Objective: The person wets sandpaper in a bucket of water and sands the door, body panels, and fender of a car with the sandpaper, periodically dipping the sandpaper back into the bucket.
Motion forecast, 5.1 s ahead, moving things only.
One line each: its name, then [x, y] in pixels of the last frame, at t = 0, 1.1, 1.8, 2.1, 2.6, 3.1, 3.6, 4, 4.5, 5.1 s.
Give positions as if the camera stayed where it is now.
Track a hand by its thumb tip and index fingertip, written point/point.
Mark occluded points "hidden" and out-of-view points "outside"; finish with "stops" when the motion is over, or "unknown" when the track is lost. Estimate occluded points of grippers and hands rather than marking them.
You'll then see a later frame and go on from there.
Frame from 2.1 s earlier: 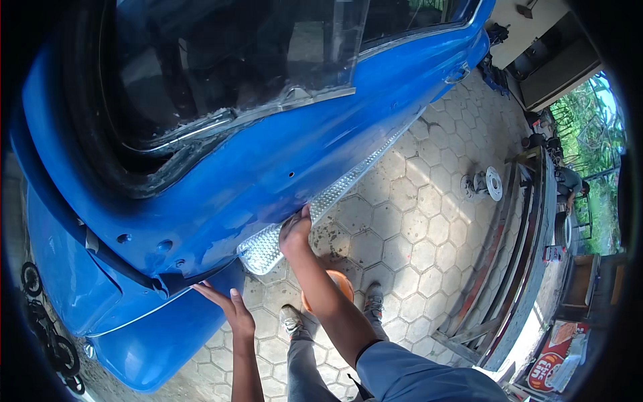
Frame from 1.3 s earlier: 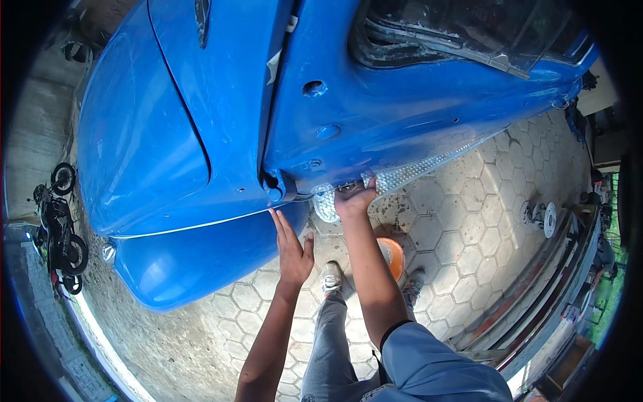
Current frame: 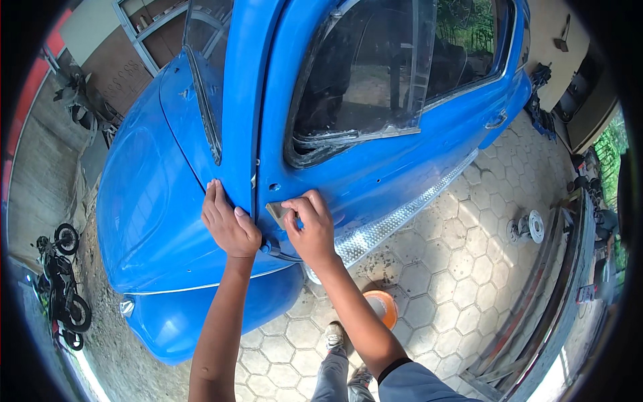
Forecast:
grey-green sandpaper piece: [278, 212] [278, 218] [335, 204] [285, 231] [295, 219] [313, 214] [371, 183] [341, 177] [363, 162] [385, 164]
right hand: [292, 211]/[290, 204] [292, 210]/[292, 204] [351, 200]/[355, 195] [292, 231]/[296, 219] [302, 218]/[306, 206] [320, 215]/[317, 206] [374, 180]/[376, 175] [348, 182]/[344, 176] [360, 170]/[357, 161] [388, 158]/[392, 151]

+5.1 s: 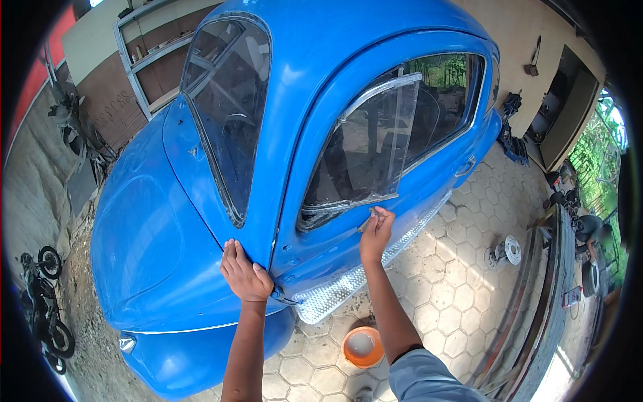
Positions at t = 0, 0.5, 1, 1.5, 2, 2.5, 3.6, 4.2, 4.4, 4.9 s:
grey-green sandpaper piece: [368, 221] [383, 235] [367, 248] [376, 239] [382, 229] [350, 263] [292, 286] [297, 283] [301, 292] [293, 282]
right hand: [371, 216]/[374, 210] [390, 230]/[390, 224] [371, 246]/[372, 235] [376, 239]/[378, 230] [380, 228]/[378, 221] [347, 263]/[348, 254] [289, 291]/[286, 287] [303, 285]/[298, 279] [304, 289]/[300, 285] [299, 289]/[291, 285]

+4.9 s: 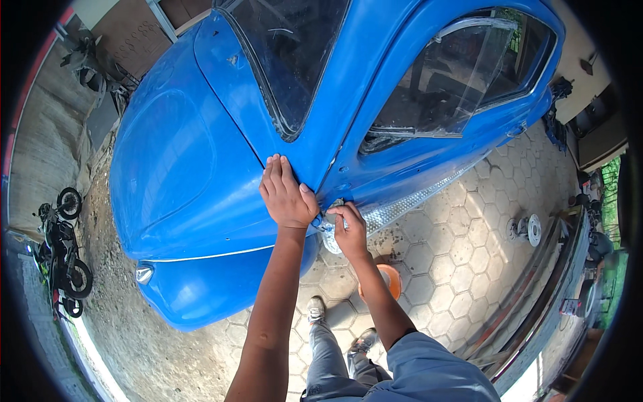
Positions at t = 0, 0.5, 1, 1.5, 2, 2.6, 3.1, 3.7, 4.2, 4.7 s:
grey-green sandpaper piece: [335, 207] [347, 212] [359, 222] [372, 212] [362, 209] [379, 297] [393, 320] [405, 317] [386, 305] [369, 280]
left hand: [302, 180]/[281, 155] [302, 183]/[281, 158] [314, 181]/[292, 155] [308, 183]/[286, 157] [299, 184]/[279, 159] [299, 180]/[279, 155] [348, 316]/[345, 305] [391, 318]/[389, 316] [373, 308]/[371, 306] [376, 293]/[376, 287]
right hand: [339, 215]/[332, 210] [346, 217]/[346, 208] [366, 224]/[364, 216] [377, 207]/[378, 205] [369, 207]/[371, 203] [389, 291]/[386, 294] [394, 321]/[397, 317] [411, 315]/[409, 311] [385, 301]/[389, 299] [371, 282]/[371, 280]

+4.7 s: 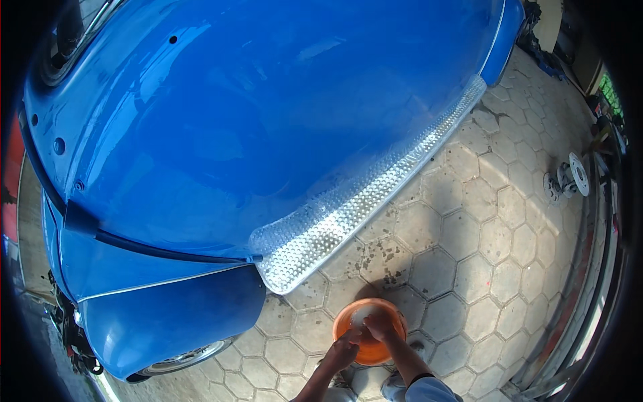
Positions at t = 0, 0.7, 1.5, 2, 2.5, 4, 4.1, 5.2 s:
grey-green sandpaper piece: [364, 322] [372, 347] [368, 369] [385, 385] [380, 382] [176, 179] [201, 176] [172, 243]
left hand: [357, 347]/[358, 337] [341, 376]/[341, 367] [357, 380]/[363, 367] [376, 387]/[384, 377] [369, 381]/[375, 376] [59, 186]/[58, 156] [60, 186]/[58, 155] [50, 186]/[47, 154]
right hand: [366, 323]/[367, 320] [370, 349]/[373, 344] [369, 363]/[376, 358] [387, 370]/[387, 348] [389, 371]/[392, 356] [132, 193]/[195, 180] [154, 181]/[218, 181] [165, 243]/[200, 239]

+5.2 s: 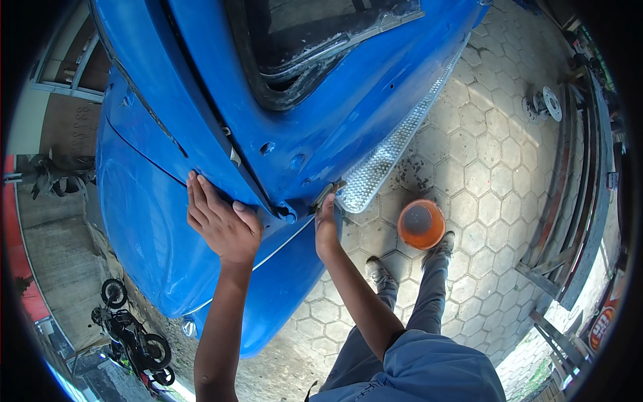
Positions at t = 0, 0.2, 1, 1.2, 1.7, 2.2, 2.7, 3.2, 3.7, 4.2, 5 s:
grey-green sandpaper piece: [330, 192] [363, 185] [349, 153] [396, 126] [381, 116] [376, 112] [419, 46] [429, 31] [428, 5] [424, 12] outside
left hand: [236, 198]/[203, 172] [248, 194]/[214, 168] [242, 200]/[205, 173] [250, 199]/[215, 172] [252, 198]/[217, 172] [294, 205]/[261, 177] [376, 107]/[343, 80] [372, 100]/[342, 75] stops
right hand: [341, 192]/[342, 182] [351, 188]/[348, 179] [352, 180]/[359, 143] [404, 135]/[410, 110] [382, 135]/[386, 100] [395, 124]/[374, 96] [437, 76]/[430, 39] [436, 35]/[435, 26] [444, 9]/outside [440, 21]/outside [464, 16]/outside

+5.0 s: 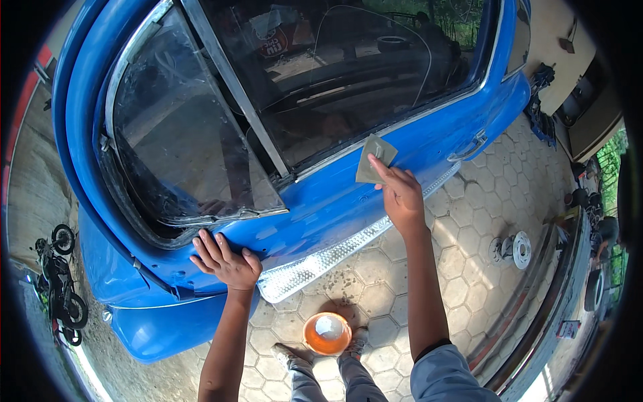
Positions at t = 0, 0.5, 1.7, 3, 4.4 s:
grey-green sandpaper piece: [375, 161] [394, 152] [288, 212] [235, 271] [438, 173]
right hand: [374, 186]/[360, 161] [382, 183]/[376, 155] [285, 232]/[277, 203] [252, 282]/[232, 270] [428, 174]/[427, 173]

